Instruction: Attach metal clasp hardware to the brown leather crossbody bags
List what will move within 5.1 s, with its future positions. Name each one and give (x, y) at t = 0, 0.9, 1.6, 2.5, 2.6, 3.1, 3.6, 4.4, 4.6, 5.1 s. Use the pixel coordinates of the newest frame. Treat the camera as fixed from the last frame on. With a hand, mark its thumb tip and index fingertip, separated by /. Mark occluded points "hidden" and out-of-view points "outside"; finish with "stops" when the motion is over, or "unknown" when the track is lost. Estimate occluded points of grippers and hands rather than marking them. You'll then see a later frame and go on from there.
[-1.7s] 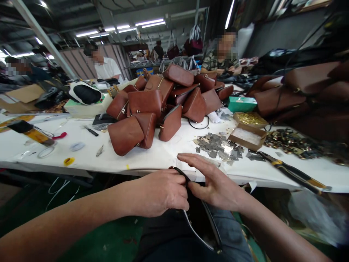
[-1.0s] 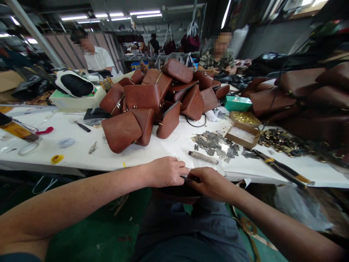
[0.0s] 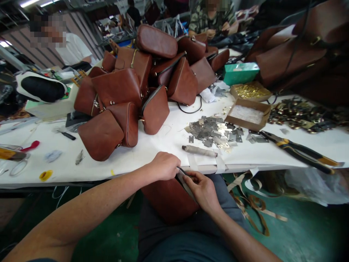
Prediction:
brown leather crossbody bag: (170, 199) (178, 192) (180, 192) (177, 196) (177, 197) (178, 200) (176, 197) (174, 197) (174, 198) (174, 201)
tape-wrapped metal pressing tool: (200, 151) (200, 151) (200, 151) (200, 151) (200, 151) (200, 151) (194, 149) (176, 154) (181, 161) (182, 170)
left hand: (177, 169)/(176, 170) (177, 191)/(166, 190) (177, 182)/(178, 170) (172, 181)/(175, 170) (173, 181)/(175, 169) (172, 182)/(177, 172) (172, 183)/(176, 175) (172, 182)/(175, 177) (171, 182)/(175, 175) (172, 182)/(175, 173)
right hand: (184, 176)/(184, 177) (184, 169)/(183, 176) (185, 171)/(186, 179) (180, 169)/(183, 171) (177, 172)/(178, 174) (181, 171)/(181, 172) (186, 152)/(187, 144) (154, 152)/(164, 160) (157, 160)/(166, 167) (161, 166)/(168, 176)

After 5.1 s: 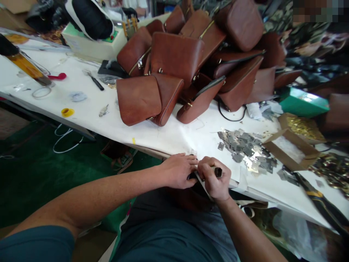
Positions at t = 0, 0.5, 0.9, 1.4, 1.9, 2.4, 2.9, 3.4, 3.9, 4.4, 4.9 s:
brown leather crossbody bag: (194, 196) (194, 199) (202, 204) (219, 206) (218, 202) (219, 206) (219, 207) (221, 208) (223, 209) (220, 212) (224, 217)
tape-wrapped metal pressing tool: (214, 172) (236, 185) (231, 195) (226, 171) (258, 165) (234, 169) (235, 172) (232, 176) (231, 181) (232, 181) (228, 145)
small metal backing plate: (204, 176) (205, 177) (209, 178) (207, 184) hidden hidden hidden (206, 175) (204, 173) (208, 177) (217, 196)
left hand: (197, 178)/(201, 171) (199, 181)/(199, 174) (201, 188)/(203, 176) (202, 189)/(198, 178) (205, 180)/(202, 181) (207, 175)/(202, 177) (207, 175)/(203, 176) (216, 182)/(205, 177) (211, 181)/(204, 178) (211, 183)/(205, 181) (218, 197)/(211, 195)
right hand: (206, 162)/(208, 174) (222, 181)/(227, 189) (221, 188)/(216, 185) (216, 182)/(221, 184) (247, 155)/(239, 164) (236, 154)/(232, 166) (245, 157)/(242, 170) (233, 167)/(232, 177) (241, 176)/(236, 186) (231, 172)/(230, 183) (225, 143)/(231, 142)

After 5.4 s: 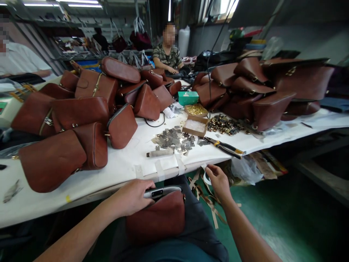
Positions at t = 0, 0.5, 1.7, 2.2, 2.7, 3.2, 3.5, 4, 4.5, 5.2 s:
brown leather crossbody bag: (157, 215) (158, 215) (160, 213) (160, 213) (155, 214) (152, 218) (149, 221) (151, 219) (154, 218) (156, 219)
white adhesive tape strip: (207, 175) (204, 178) (209, 181) (206, 178) (207, 180) (186, 192) (196, 202) (194, 201) (199, 199) (202, 202)
left hand: (150, 200)/(154, 198) (155, 204)/(160, 181) (156, 201)/(159, 182) (156, 202)/(160, 182) (155, 201)/(159, 181) (154, 204)/(158, 186) (152, 206)/(156, 189) (155, 201)/(157, 187) (158, 194)/(159, 189) (163, 194)/(157, 194)
right hand: (207, 168)/(209, 167) (204, 166)/(206, 169) (205, 170)/(205, 170) (206, 169)/(206, 172) (204, 170)/(207, 172) (156, 189)/(159, 193) (160, 197)/(160, 202) (158, 192)/(159, 194) (163, 193)/(163, 196) (166, 191)/(166, 195)

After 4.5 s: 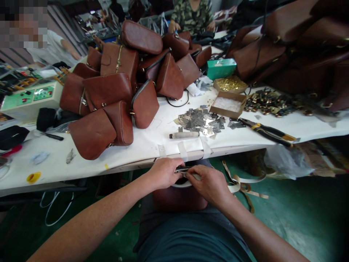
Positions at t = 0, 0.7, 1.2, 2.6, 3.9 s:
brown leather crossbody bag: (179, 195) (181, 196) (189, 197) (176, 193) (177, 192)
white adhesive tape strip: (234, 186) (237, 190) (249, 186) (245, 175) (244, 167)
left hand: (183, 174)/(184, 170) (189, 176)/(181, 174) (190, 180)/(190, 179) (175, 179)/(184, 182) (178, 179)/(179, 179)
right hand: (189, 174)/(188, 177) (192, 173)/(191, 177) (202, 179)/(202, 185) (240, 162)/(239, 156) (251, 152)/(250, 158)

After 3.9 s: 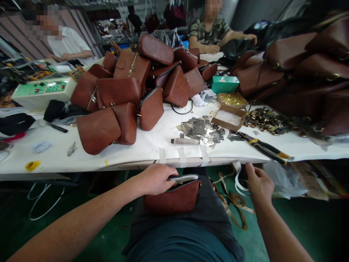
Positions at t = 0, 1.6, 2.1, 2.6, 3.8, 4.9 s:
brown leather crossbody bag: (172, 196) hidden outside outside hidden hidden
brown leather crossbody bag: (151, 109) (151, 109) (151, 109) (151, 109) (151, 128) (172, 185)

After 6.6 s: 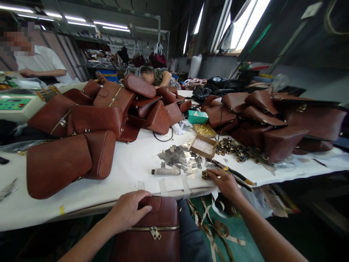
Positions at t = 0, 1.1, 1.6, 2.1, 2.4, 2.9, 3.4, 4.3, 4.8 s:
brown leather crossbody bag: (150, 229) (147, 233) (145, 239) stops
gold metal clasp: (206, 175) (191, 187) (159, 201) (154, 199) (153, 200) (152, 200) (152, 201) (155, 205) (156, 206)
left hand: (149, 205)/(152, 197) (150, 205)/(154, 194) (156, 208)/(158, 200) (148, 198)/(151, 196) (149, 199)/(152, 196) (149, 197)/(152, 197) (148, 199)/(150, 198) (153, 201)/(153, 204) (154, 208)/(154, 204)
right hand: (209, 171)/(207, 170) (194, 185)/(198, 181) (158, 206)/(163, 199) (154, 211)/(158, 196) (153, 209)/(156, 199) (154, 210)/(154, 197) (155, 211)/(154, 197) (168, 197)/(158, 207) (157, 209)/(160, 210)

